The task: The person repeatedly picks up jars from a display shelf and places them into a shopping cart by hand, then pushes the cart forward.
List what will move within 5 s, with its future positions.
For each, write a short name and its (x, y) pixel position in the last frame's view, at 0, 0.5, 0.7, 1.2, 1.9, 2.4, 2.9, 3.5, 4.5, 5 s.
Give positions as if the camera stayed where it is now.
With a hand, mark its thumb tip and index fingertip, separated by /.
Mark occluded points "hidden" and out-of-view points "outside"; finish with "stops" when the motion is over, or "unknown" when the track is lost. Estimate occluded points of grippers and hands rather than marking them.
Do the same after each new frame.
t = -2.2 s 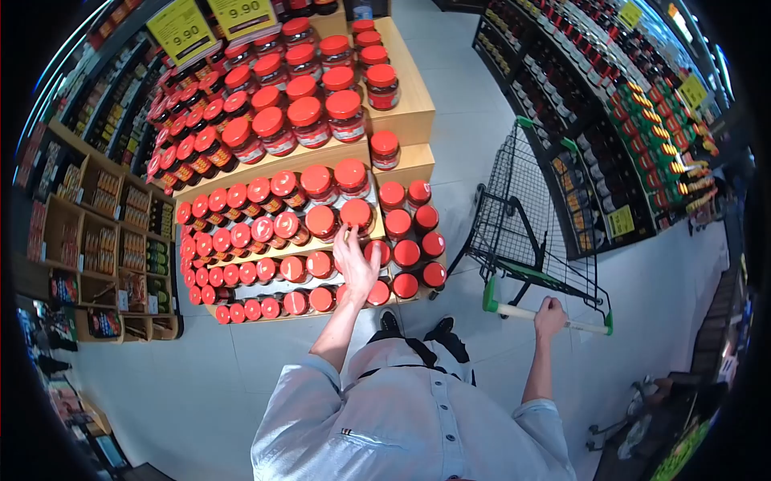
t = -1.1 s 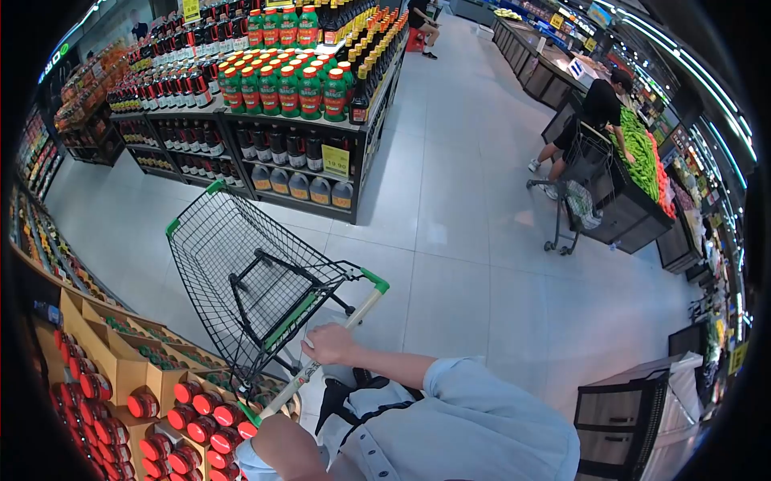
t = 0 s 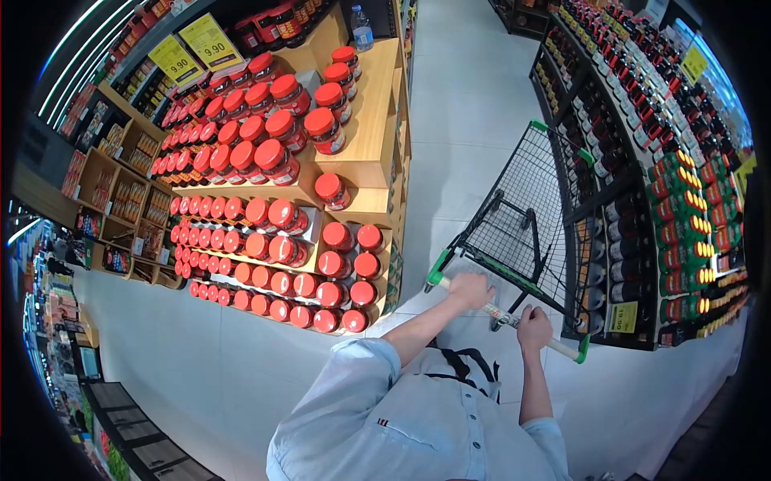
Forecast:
shopping cart with green trim: (520, 228) (524, 204) (522, 191) (512, 165) (499, 135) (493, 133) (496, 119) stops
red-lidded sauce jar: (324, 130) (324, 130) (324, 130) (324, 130) (324, 130) (322, 130) (389, 114) (459, 91) (465, 99) (499, 116)
left hand: (494, 289)/(478, 284) (501, 263)/(492, 263) (505, 251)/(496, 248) (514, 215)/(506, 215) (501, 156)/(497, 153) (343, 127)/(303, 134) (390, 113)/(383, 119) (468, 95)/(442, 91) (465, 99)/(450, 99) (506, 140)/(498, 119)
right hand: (530, 305)/(530, 320) (545, 273)/(547, 287) (548, 258)/(551, 271) (554, 220)/(559, 230) (549, 174)/(556, 187) (545, 162)/(553, 173) (492, 126)/(493, 119) (477, 93)/(461, 97) (485, 101)/(468, 104) (507, 123)/(495, 103)

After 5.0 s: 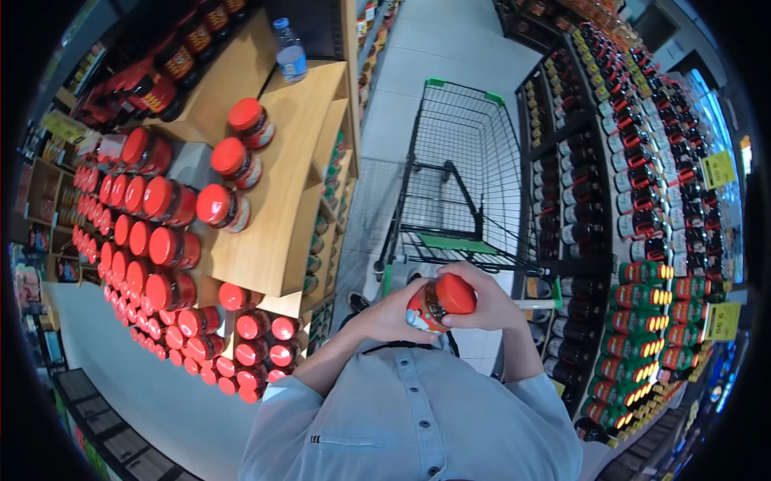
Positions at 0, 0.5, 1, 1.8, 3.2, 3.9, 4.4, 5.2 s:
shopping cart with green trim: (458, 192) (461, 180) (454, 172) (452, 192) (463, 185) stops
red-lidded sauce jar: (438, 303) (453, 193) (422, 216) stops
red-lidded sauce jar: (223, 208) (223, 208) (223, 208) (223, 208) (333, 284) (387, 256) (379, 240) (379, 247)
left hand: (433, 345)/(440, 285) (437, 280)/(427, 281) (431, 277)/(425, 277) (430, 271)/(424, 273) (317, 333)/(331, 259) (375, 299)/(375, 248) (373, 262)/(368, 233) (395, 279)/(374, 240)
right hand: (444, 325)/(441, 274) (451, 201)/(462, 180) (424, 221)/(422, 205) (439, 219)/(440, 216) (358, 333)/(365, 270) (434, 254)/(376, 270) (425, 247)/(382, 253) (393, 293)/(405, 241)

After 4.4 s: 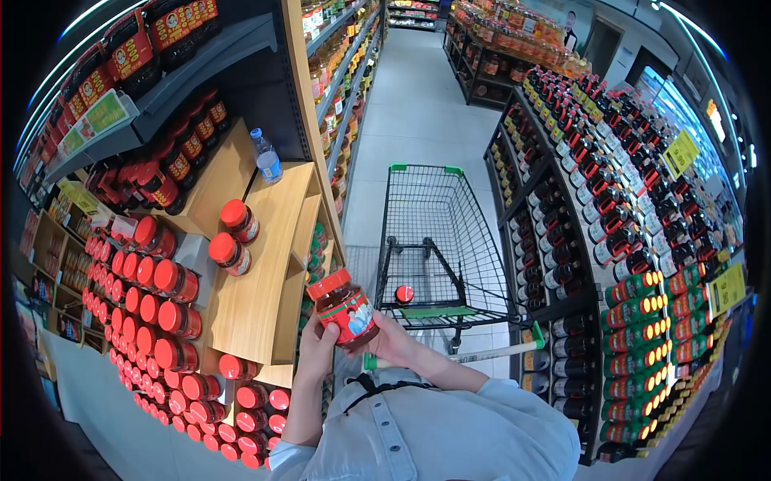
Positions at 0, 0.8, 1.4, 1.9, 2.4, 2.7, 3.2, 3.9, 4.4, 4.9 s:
shopping cart with green trim: (436, 259) (436, 259) (436, 259) (427, 253) (419, 256) (421, 260) (430, 256) stops
red-lidded sauce jar: (343, 310) (345, 316) (445, 271) (431, 291) (422, 295) stops
red-lidded sauce jar: (229, 255) (229, 255) (229, 255) (229, 255) (229, 255) (229, 255) (229, 255) (241, 268) (287, 337) (317, 326)
left hand: (332, 324)/(333, 304) (357, 339)/(341, 311) (425, 334)/(411, 318) (409, 339)/(403, 340) (405, 337)/(400, 338) (397, 339)/(395, 336) (320, 302)/(308, 305) (250, 269)/(234, 260) (250, 356)/(303, 309) (301, 344)/(317, 309)
right hand: (377, 310)/(344, 319) (355, 349)/(363, 308) (446, 274)/(459, 257) (431, 299)/(436, 281) (423, 299)/(424, 286) (425, 288)/(431, 276) (443, 280)/(445, 275) (406, 330)/(408, 321) (318, 377)/(324, 330) (323, 361)/(338, 317)

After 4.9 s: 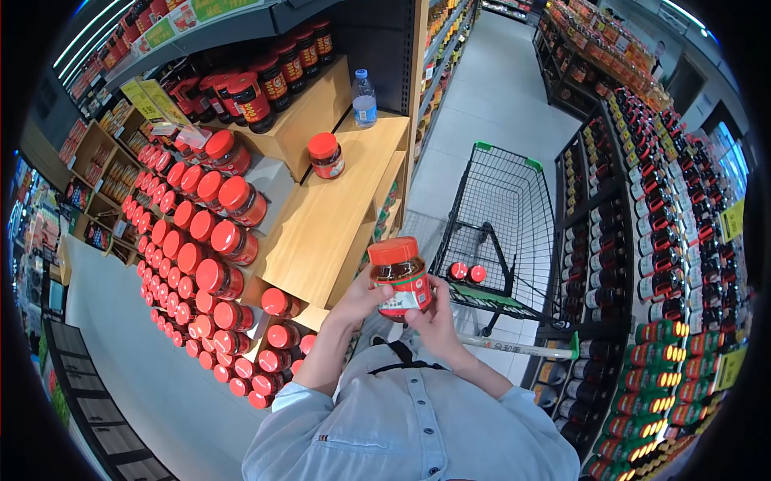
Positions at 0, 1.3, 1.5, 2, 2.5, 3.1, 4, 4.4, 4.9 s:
red-lidded sauce jar: (400, 278) (490, 298) (516, 259) (497, 277) stops
red-lidded sauce jar: (325, 155) (325, 155) (325, 155) (325, 155) (325, 155) (325, 155) (371, 239) (411, 265) (438, 259)
left hand: (386, 293)/(400, 262) (482, 321)/(475, 284) (472, 316)/(460, 301) (461, 316)/(456, 310) (461, 311)/(456, 309) (390, 223)/(371, 220) (339, 250)/(387, 217) (416, 290)/(410, 242) (432, 285)/(427, 250)
right hand: (400, 315)/(423, 274) (497, 313)/(503, 280) (515, 268)/(529, 257) (494, 285)/(506, 275) (492, 279)/(504, 270) (510, 262)/(516, 255) (426, 298)/(437, 265) (401, 309)/(437, 257) (470, 259)/(418, 263)

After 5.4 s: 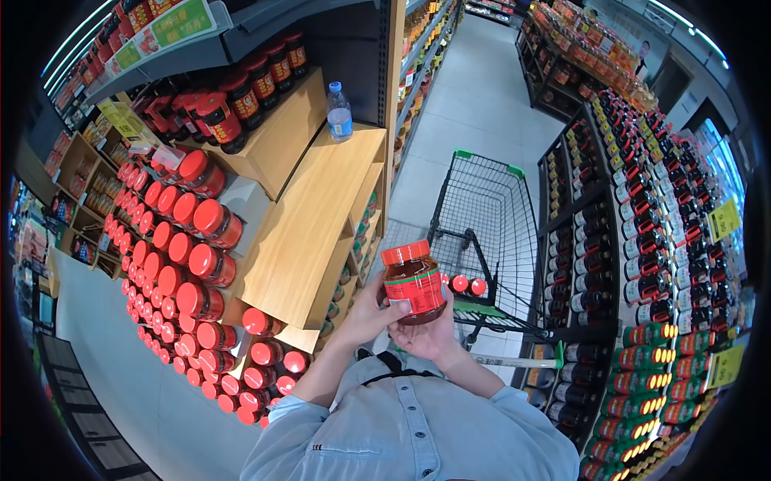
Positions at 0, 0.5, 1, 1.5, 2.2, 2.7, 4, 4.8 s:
shopping cart with green trim: (479, 250) (479, 250) (479, 250) (487, 235) (475, 243) (467, 261) (464, 340) (447, 369)
red-lidded sauce jar: (413, 283) (409, 296) (465, 321) (499, 267) (490, 280) (493, 300) stops
left hand: (409, 305)/(398, 270) (413, 319)/(411, 289) (457, 346)/(457, 306) (444, 327)/(441, 327) (443, 326)/(435, 329) (453, 335)/(439, 334) (439, 422)/(427, 420) (422, 478)/(415, 473)
right hand: (448, 281)/(388, 295) (424, 312)/(410, 297) (472, 335)/(477, 302) (497, 275)/(507, 263) (489, 284)/(496, 274) (477, 322)/(492, 314) outside (470, 466)/(481, 453)

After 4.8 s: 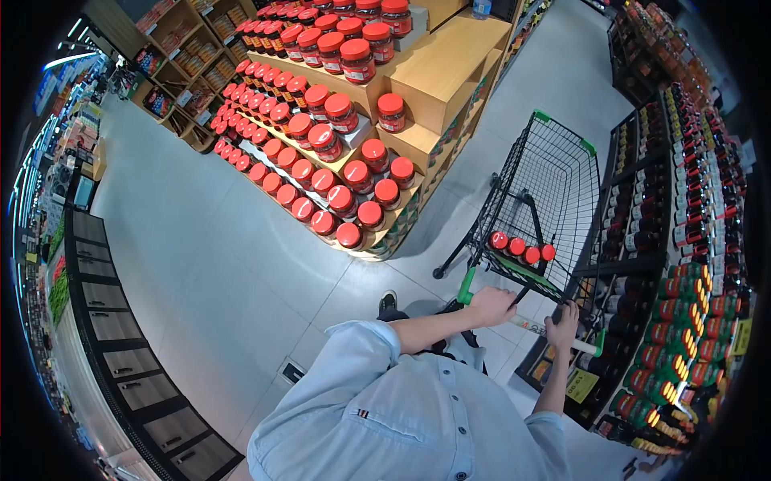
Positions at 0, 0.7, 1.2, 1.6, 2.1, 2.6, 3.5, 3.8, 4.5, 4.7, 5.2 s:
shopping cart with green trim: (536, 216) (500, 255) (488, 287) (472, 313) (438, 322) (397, 322) (375, 335) (377, 346) (339, 350) (349, 342) (314, 330)
left hand: (513, 307)/(505, 302) (440, 313)/(448, 308) (414, 323)/(418, 317) (398, 337)/(397, 326) (370, 351)/(371, 340) (341, 346)/(342, 340) (324, 332)/(325, 326) (323, 331)/(325, 325) (273, 353)/(281, 343) (251, 340)/(262, 329) (237, 335)/(239, 329)
right hand: (549, 321)/(561, 307) (492, 349)/(501, 349) (464, 362)/(471, 364) (437, 378)/(445, 381) (409, 389)/(417, 393) (375, 392)/(382, 397) (352, 385)/(355, 390) (353, 384)/(358, 390) (337, 388)/(344, 393) (328, 388)/(335, 392) (295, 357)/(299, 367)

